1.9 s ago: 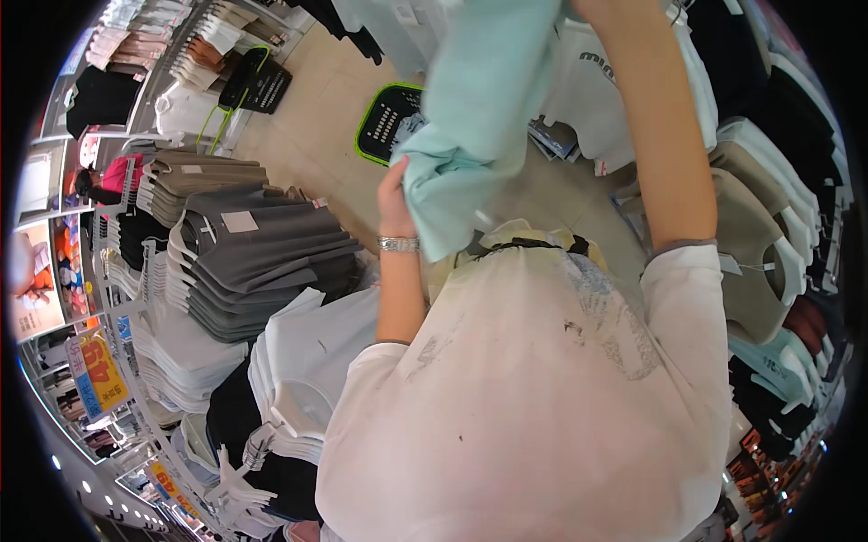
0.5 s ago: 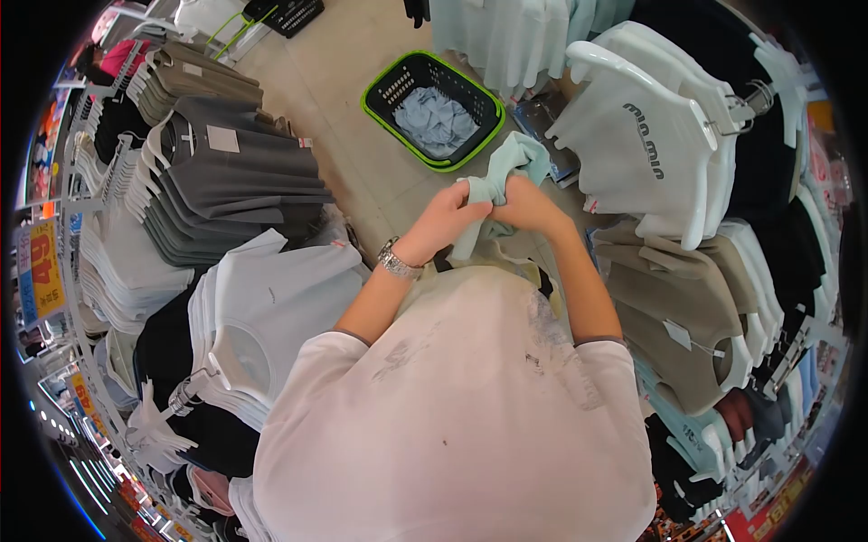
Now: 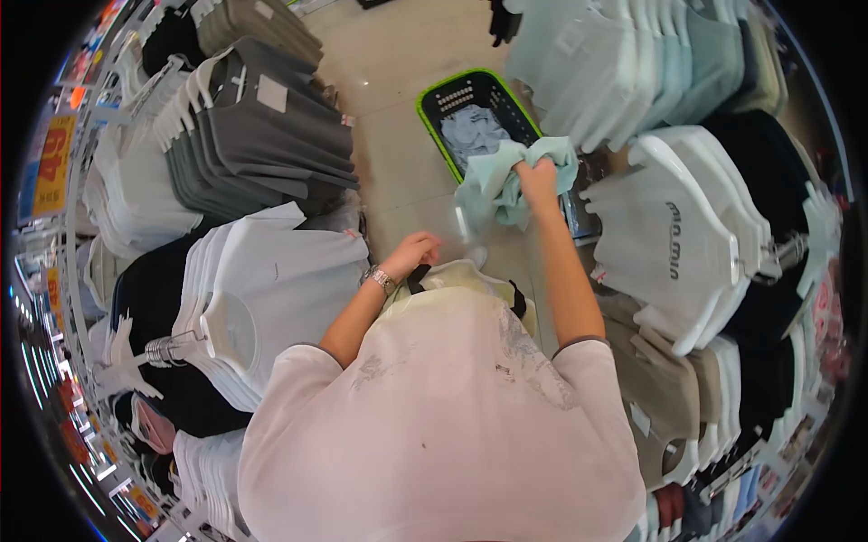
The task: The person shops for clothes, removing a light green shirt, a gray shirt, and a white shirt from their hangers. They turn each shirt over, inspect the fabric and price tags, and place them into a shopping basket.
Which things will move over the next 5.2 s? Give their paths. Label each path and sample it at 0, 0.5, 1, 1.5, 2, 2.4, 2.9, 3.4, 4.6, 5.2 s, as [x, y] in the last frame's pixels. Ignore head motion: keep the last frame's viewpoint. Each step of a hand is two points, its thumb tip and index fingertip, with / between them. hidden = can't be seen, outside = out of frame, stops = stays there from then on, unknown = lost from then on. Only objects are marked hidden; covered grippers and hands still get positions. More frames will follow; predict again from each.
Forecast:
light green shirt: [513, 179] [494, 136] [469, 137] stops
gray shirt: [287, 122] [287, 122] [287, 122] [287, 122] [287, 122] [280, 118] [297, 120] [314, 124] [402, 188] [358, 251]
left hand: [433, 243]/[440, 247] [378, 281]/[382, 285] [379, 295]/[378, 300] [386, 237]/[386, 241] [231, 146]/[213, 147] [233, 149]/[232, 166] [273, 156]/[273, 166] [305, 161]/[305, 162] [279, 153]/[287, 168] [217, 270]/[226, 249]
right hand: [512, 156]/[520, 164] [498, 132]/[500, 138] [507, 269]/[508, 275] [537, 238]/[532, 240] [525, 306]/[527, 309] [534, 221]/[533, 225] [356, 141]/[361, 142] [271, 148]/[282, 142] [366, 145]/[360, 137] [347, 165]/[344, 171]

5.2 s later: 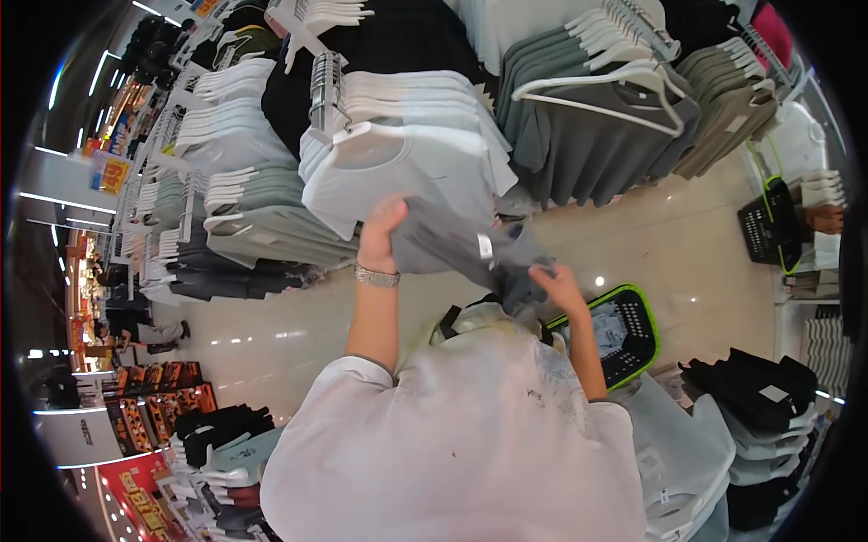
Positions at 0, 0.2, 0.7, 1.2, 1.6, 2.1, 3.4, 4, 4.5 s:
gray shirt: [468, 251] [486, 258] [556, 277] [515, 229] [469, 226] [458, 244] [448, 256] [485, 235] [516, 214]
left hand: [394, 204]/[421, 201] [382, 195]/[408, 188] [496, 229]/[506, 219] [446, 178]/[473, 182] [452, 179]/[461, 181] [423, 232]/[428, 216] [404, 232]/[412, 225] [408, 209]/[409, 194] [403, 157]/[407, 153]
right hand: [534, 276]/[533, 265] [587, 270]/[562, 258] [604, 265]/[555, 233] [570, 194]/[543, 187] [469, 208]/[468, 200] [466, 222]/[453, 212] [472, 287]/[473, 264] [513, 206]/[502, 204] [594, 186]/[591, 190]

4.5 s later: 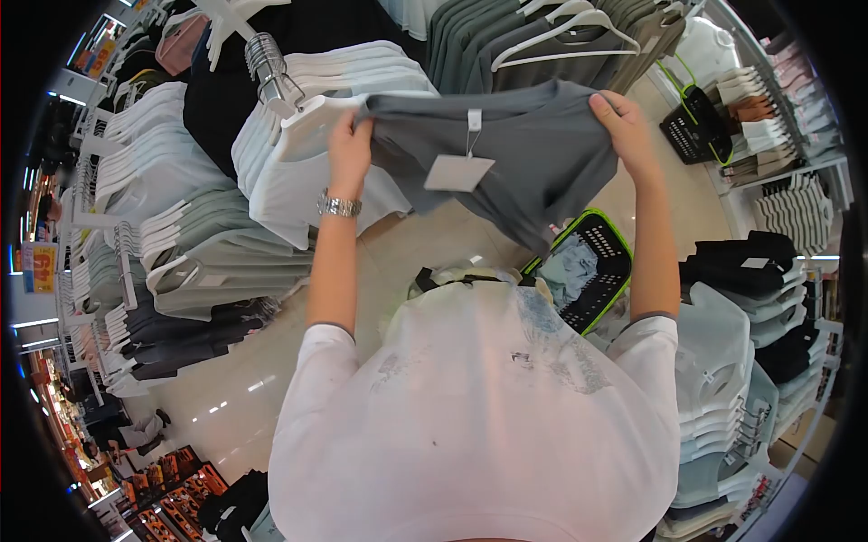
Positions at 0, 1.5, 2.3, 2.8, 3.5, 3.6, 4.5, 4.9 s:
gray shirt: [495, 156] [459, 156] [476, 177] [465, 190] [470, 183] [479, 188] [442, 189] [390, 207]
left hand: [373, 118]/[375, 116] [433, 85]/[451, 79] [445, 200]/[455, 186] [421, 205]/[468, 192] [420, 180]/[420, 166] [442, 199]/[441, 179] [382, 169]/[392, 151] [445, 222]/[433, 182]
right hand: [593, 97]/[584, 104] [466, 227]/[461, 196] [474, 135]/[460, 140] [488, 145]/[467, 145] [550, 123]/[521, 134] [551, 121]/[524, 131] [518, 136]/[499, 150] [404, 216]/[389, 192]

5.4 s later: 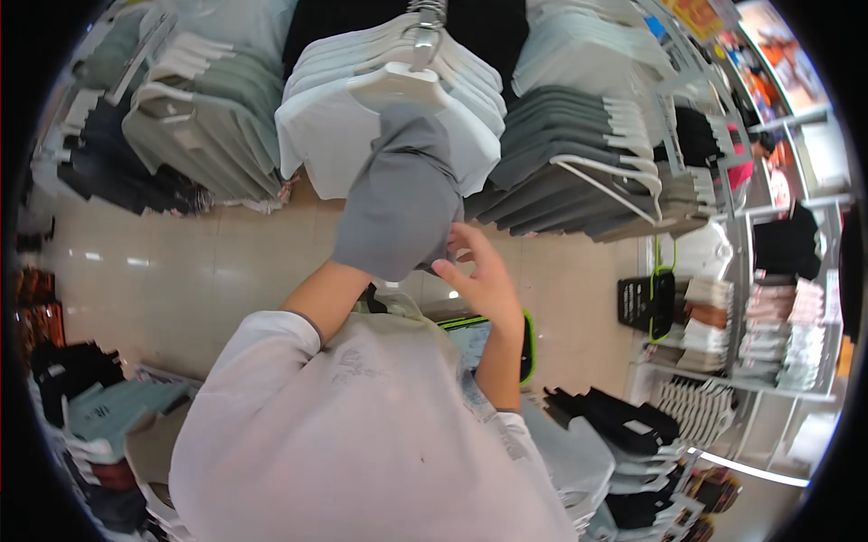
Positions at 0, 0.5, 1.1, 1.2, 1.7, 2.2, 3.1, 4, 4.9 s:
gray shirt: [400, 201] [442, 236] [484, 242] [488, 248] [486, 242] [461, 240] [458, 241] [469, 237] [492, 204]
left hand: [408, 184]/[429, 173] [407, 177]/[431, 172] [442, 238]/[452, 204] [454, 267]/[464, 220] [435, 231]/[448, 216] [450, 219]/[466, 212] [450, 232]/[462, 233] [434, 222]/[455, 220] [477, 203]/[488, 197]
right hand: [441, 264]/[451, 234] [517, 240]/[484, 224] [562, 222]/[537, 211] [555, 217]/[535, 214] [559, 226]/[542, 215] [460, 262]/[464, 243] [450, 285]/[459, 273] [458, 273]/[463, 260] [501, 233]/[515, 214]

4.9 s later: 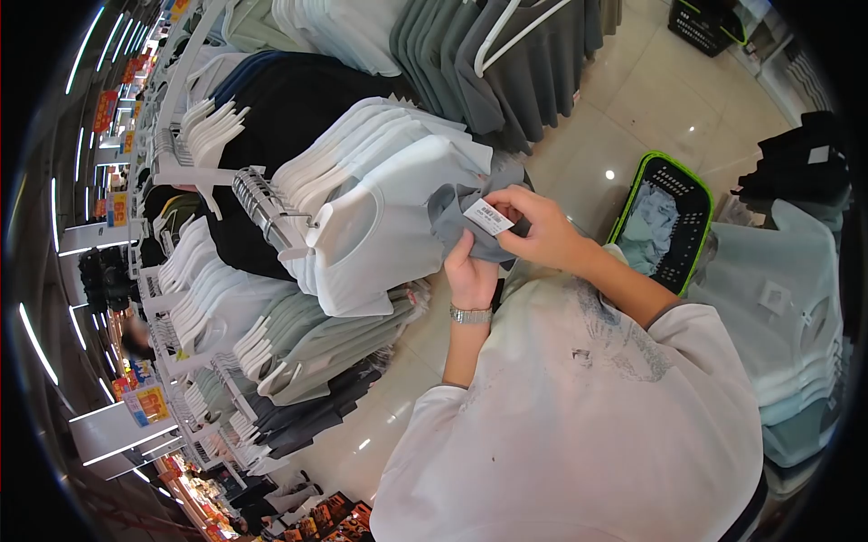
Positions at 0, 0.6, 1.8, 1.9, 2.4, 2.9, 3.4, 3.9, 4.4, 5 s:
gray shirt: [472, 217] [468, 204] [476, 225] [471, 227] [473, 236] [485, 248] [495, 228] [505, 255] [472, 296] [492, 264]
left hand: [466, 228]/[470, 203] [442, 208]/[468, 193] [451, 238]/[457, 210] [445, 238]/[454, 209] [441, 254]/[453, 219] [426, 267]/[440, 243] [382, 300]/[395, 282] [502, 296]/[488, 273] [445, 312]/[450, 278] [427, 299]/[429, 279]
right hand: [504, 233]/[492, 203] [487, 217]/[466, 207] [489, 206]/[484, 184] [489, 221]/[478, 197] [503, 253]/[490, 234] [532, 194]/[515, 193] [626, 135]/[604, 120] [484, 295]/[475, 280] [519, 295]/[508, 277] [573, 191]/[565, 191]

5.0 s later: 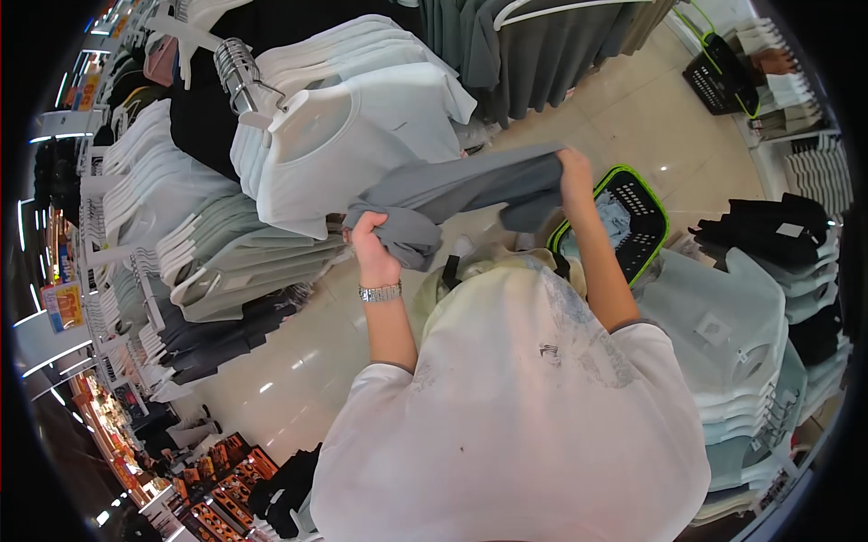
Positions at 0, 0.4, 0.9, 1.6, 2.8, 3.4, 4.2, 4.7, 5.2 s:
gray shirt: [454, 196] [502, 197] [542, 247] [550, 198] [486, 175] [435, 186] [414, 189] [420, 214] [426, 228]
left hand: [376, 215]/[383, 197] [384, 221]/[387, 218] [516, 227]/[523, 196] [513, 207]/[507, 197] [503, 191]/[496, 166] [413, 143]/[438, 147] [436, 169]/[441, 166] [450, 207]/[453, 199] [463, 218]/[460, 206]
right hand: [555, 152]/[545, 151] [631, 152]/[608, 150] [539, 236]/[540, 247] [620, 142]/[603, 142] [507, 178]/[505, 171] [515, 165]/[514, 155] [436, 176]/[438, 174] [424, 307]/[437, 292] [518, 232]/[522, 228]

